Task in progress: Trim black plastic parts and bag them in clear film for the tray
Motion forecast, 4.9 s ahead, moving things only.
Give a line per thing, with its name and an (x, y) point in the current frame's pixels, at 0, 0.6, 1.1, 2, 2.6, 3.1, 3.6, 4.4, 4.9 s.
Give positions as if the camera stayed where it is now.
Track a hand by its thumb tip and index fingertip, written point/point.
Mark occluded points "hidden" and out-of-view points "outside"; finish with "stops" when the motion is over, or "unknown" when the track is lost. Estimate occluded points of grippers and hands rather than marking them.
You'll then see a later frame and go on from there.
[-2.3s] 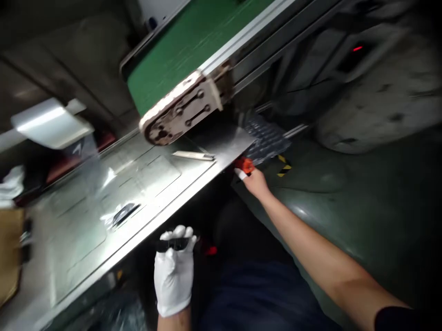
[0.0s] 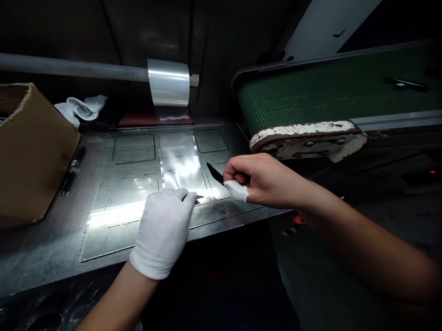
beige utility knife: (265, 180) (265, 180) (265, 180) (229, 187) (204, 191) (241, 176) (255, 178) stops
curved black plastic part: (193, 197) (191, 203) (188, 207) (185, 206) (185, 206) (190, 205) (161, 267) outside outside
curved black plastic part: (216, 174) (179, 192) (180, 192) (183, 187) stops
left hand: (189, 203)/(195, 201) (195, 225)/(199, 213) (192, 225)/(196, 213) (167, 200)/(169, 191) (167, 200)/(171, 193) (186, 209)/(194, 202) (172, 280)/(182, 277) outside outside
right hand: (242, 188)/(231, 186) (201, 191)/(197, 192) (199, 189)/(196, 191) (243, 192)/(227, 182) (220, 190)/(198, 189) (260, 190)/(240, 174) (239, 238)/(228, 229) (187, 307)/(174, 308) (203, 249)/(205, 250)

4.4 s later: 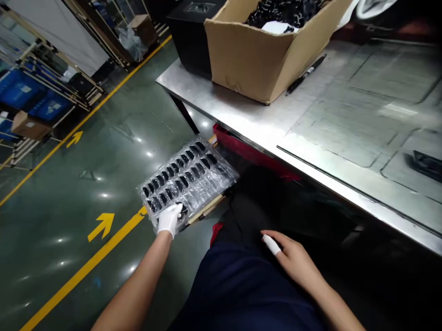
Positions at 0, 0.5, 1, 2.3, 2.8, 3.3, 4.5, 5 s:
curved black plastic part: (428, 165) (428, 165) (438, 176) (429, 190) hidden hidden outside outside
clear plastic film strip: (411, 110) (411, 110) (439, 118) outside stops
left hand: (186, 205)/(185, 208) (188, 199)/(183, 203) outside outside unknown
right hand: (273, 244)/(261, 233) (299, 236)/(297, 239) unknown

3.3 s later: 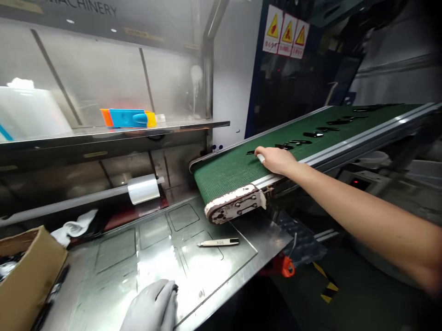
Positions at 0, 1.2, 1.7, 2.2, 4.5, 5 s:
beige utility knife: (219, 243) (219, 243) (219, 243) (219, 243) (219, 243) (214, 254)
curved black plastic part: (256, 152) outside outside outside hidden outside
right hand: (262, 160)/(256, 156) outside outside outside (160, 304)/(143, 304) (222, 262)/(207, 256)

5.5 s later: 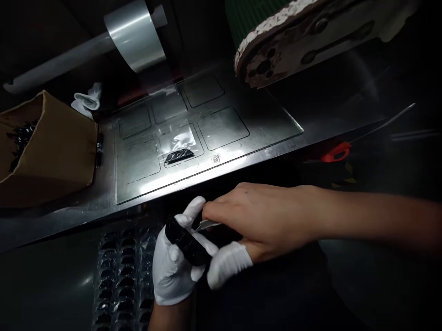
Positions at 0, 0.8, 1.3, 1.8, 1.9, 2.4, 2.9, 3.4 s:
beige utility knife: (211, 223) (207, 225) (209, 225) (220, 226) (229, 213) (224, 205) (219, 204) (208, 213)
curved black plastic part: (186, 242) (193, 241) (194, 235) (201, 228) (202, 226) (214, 235) (208, 238) (183, 229)
left hand: (171, 246)/(184, 217) (180, 239)/(199, 214) (180, 236)/(201, 209) (191, 225)/(205, 205) (193, 225)/(204, 207) (207, 231)/(218, 219) (201, 231)/(215, 223) (177, 229)/(183, 216)
right hand: (218, 264)/(212, 232) (227, 253)/(223, 230) (219, 248)/(223, 226) (233, 246)/(234, 231) (236, 225)/(232, 221) (240, 203)/(218, 203) (231, 198)/(222, 203) (224, 207)/(223, 217)

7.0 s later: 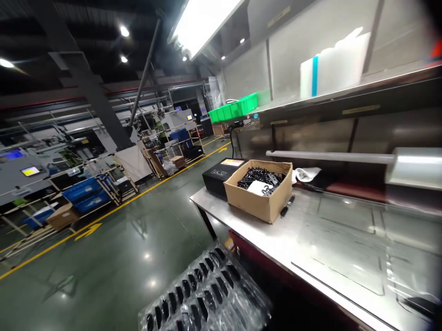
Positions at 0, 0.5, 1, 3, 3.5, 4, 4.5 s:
curved black plastic part: hidden outside hidden (431, 298) (437, 299) stops

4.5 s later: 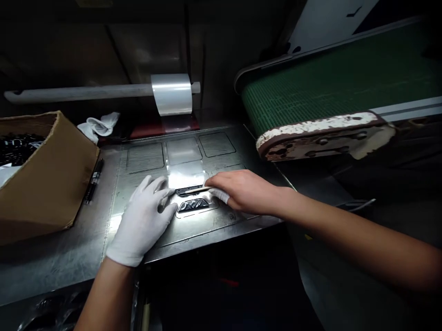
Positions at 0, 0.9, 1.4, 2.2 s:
beige utility knife: (206, 188) (261, 179) (277, 184) hidden
curved black plastic part: (193, 205) (195, 206) (181, 273) outside
left hand: (177, 203)/(177, 193) (187, 209)/(193, 203) (181, 255)/(184, 250) outside
right hand: (228, 194)/(208, 189) (284, 191)/(260, 177) (245, 239)/(234, 218) (187, 326)/(176, 324)

